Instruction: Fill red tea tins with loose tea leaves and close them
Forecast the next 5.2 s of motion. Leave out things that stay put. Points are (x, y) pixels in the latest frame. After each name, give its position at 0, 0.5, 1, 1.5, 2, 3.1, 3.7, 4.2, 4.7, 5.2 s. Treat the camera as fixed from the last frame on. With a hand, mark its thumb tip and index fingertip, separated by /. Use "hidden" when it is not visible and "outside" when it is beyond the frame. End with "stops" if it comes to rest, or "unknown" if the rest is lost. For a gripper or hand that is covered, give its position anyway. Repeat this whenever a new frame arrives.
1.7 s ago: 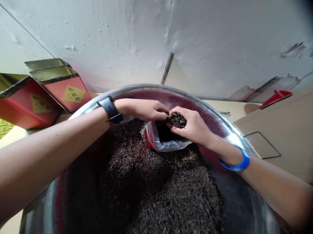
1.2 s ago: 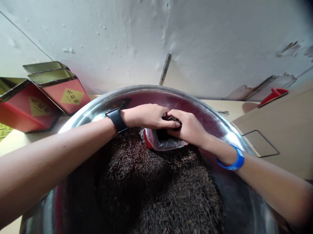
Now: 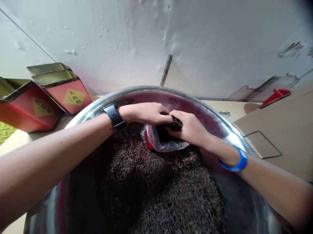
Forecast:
red tea tin with plastic liner: (165, 140) (165, 140) (165, 140) (165, 140) (164, 141) (165, 142) (165, 143) (164, 142) (165, 133) (170, 139)
left hand: (173, 122)/(166, 125) (175, 127)/(170, 125) (169, 126)/(168, 125) (177, 129)/(169, 127) (174, 129)/(173, 128) (177, 131)/(176, 130) (175, 131)/(174, 129) (170, 130)/(174, 126) (160, 121)/(168, 121) (165, 128)/(176, 123)
right hand: (169, 129)/(168, 122) (169, 131)/(166, 121) (170, 129)/(167, 120) (168, 132)/(164, 123) (168, 133)/(166, 126) (168, 133)/(167, 127) (169, 133)/(171, 131) (167, 134)/(167, 129) (172, 121)/(169, 123) (190, 109)/(177, 99)

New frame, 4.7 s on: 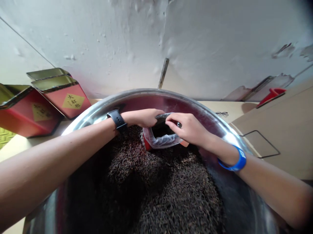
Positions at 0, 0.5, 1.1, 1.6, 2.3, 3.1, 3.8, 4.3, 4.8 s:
red tea tin with plastic liner: (163, 135) (168, 140) (160, 133) (161, 130) stops
handful of dark tea leaves: hidden hidden hidden hidden hidden hidden hidden (165, 226) (162, 180)
left hand: (158, 123)/(166, 122) (163, 129)/(173, 124) (155, 125)/(165, 123) (152, 120)/(159, 120) stops
right hand: (170, 123)/(167, 125) (186, 111)/(173, 102) (171, 141)/(163, 139) (156, 187)/(150, 172) (153, 214)/(137, 165) outside outside outside/(149, 231) (162, 189)/(154, 180)

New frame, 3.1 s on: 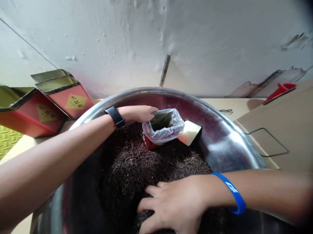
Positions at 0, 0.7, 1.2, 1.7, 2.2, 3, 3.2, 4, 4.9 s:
red tea tin with plastic liner: (162, 129) (162, 129) (162, 129) (163, 129) (163, 129) (168, 139) (168, 141) (166, 139) (163, 130)
handful of dark tea leaves: hidden hidden (168, 226) (164, 179) (161, 168) (197, 123) (189, 124) (179, 128) hidden
left hand: (153, 119)/(158, 120) (154, 118)/(159, 119) (154, 119)/(159, 119) (154, 119)/(160, 119) (154, 118)/(159, 119) (161, 129)/(163, 130) (162, 130)/(166, 130) (160, 127)/(163, 128) (154, 120)/(158, 122)
right hand: outside outside outside/(151, 230) (164, 189)/(156, 179) (157, 175)/(160, 169) (182, 118)/(186, 128) (173, 124)/(176, 129) (167, 131)/(170, 131) (158, 179)/(160, 168)

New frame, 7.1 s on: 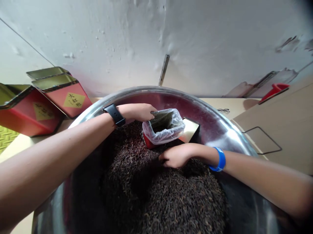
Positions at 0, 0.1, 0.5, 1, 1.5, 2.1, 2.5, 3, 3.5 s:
handful of dark tea leaves: hidden hidden hidden hidden hidden (165, 194) (180, 121) hidden hidden

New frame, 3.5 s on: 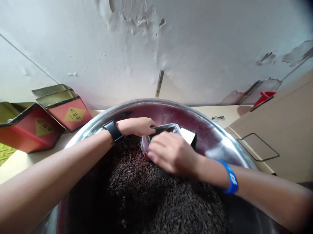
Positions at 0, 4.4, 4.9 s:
red tea tin with plastic liner: (159, 134) (160, 140) (160, 140)

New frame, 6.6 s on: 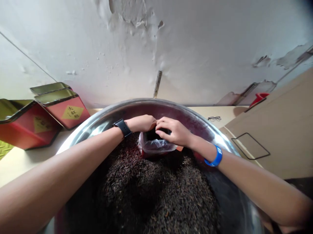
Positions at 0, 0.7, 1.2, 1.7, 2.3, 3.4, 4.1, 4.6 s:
left hand: (157, 126)/(154, 131) outside/(212, 203) (205, 203)/(203, 185) (174, 128)/(177, 121) (176, 125)/(176, 123) (171, 123)/(173, 121) (170, 123)/(169, 123) (168, 126)/(172, 124)
right hand: (159, 133)/(157, 133) (165, 127)/(157, 121) (164, 127)/(157, 123) (167, 125)/(165, 127) (168, 127)/(166, 130) (167, 126)/(165, 130) (166, 126)/(164, 129) (166, 127)/(170, 131)

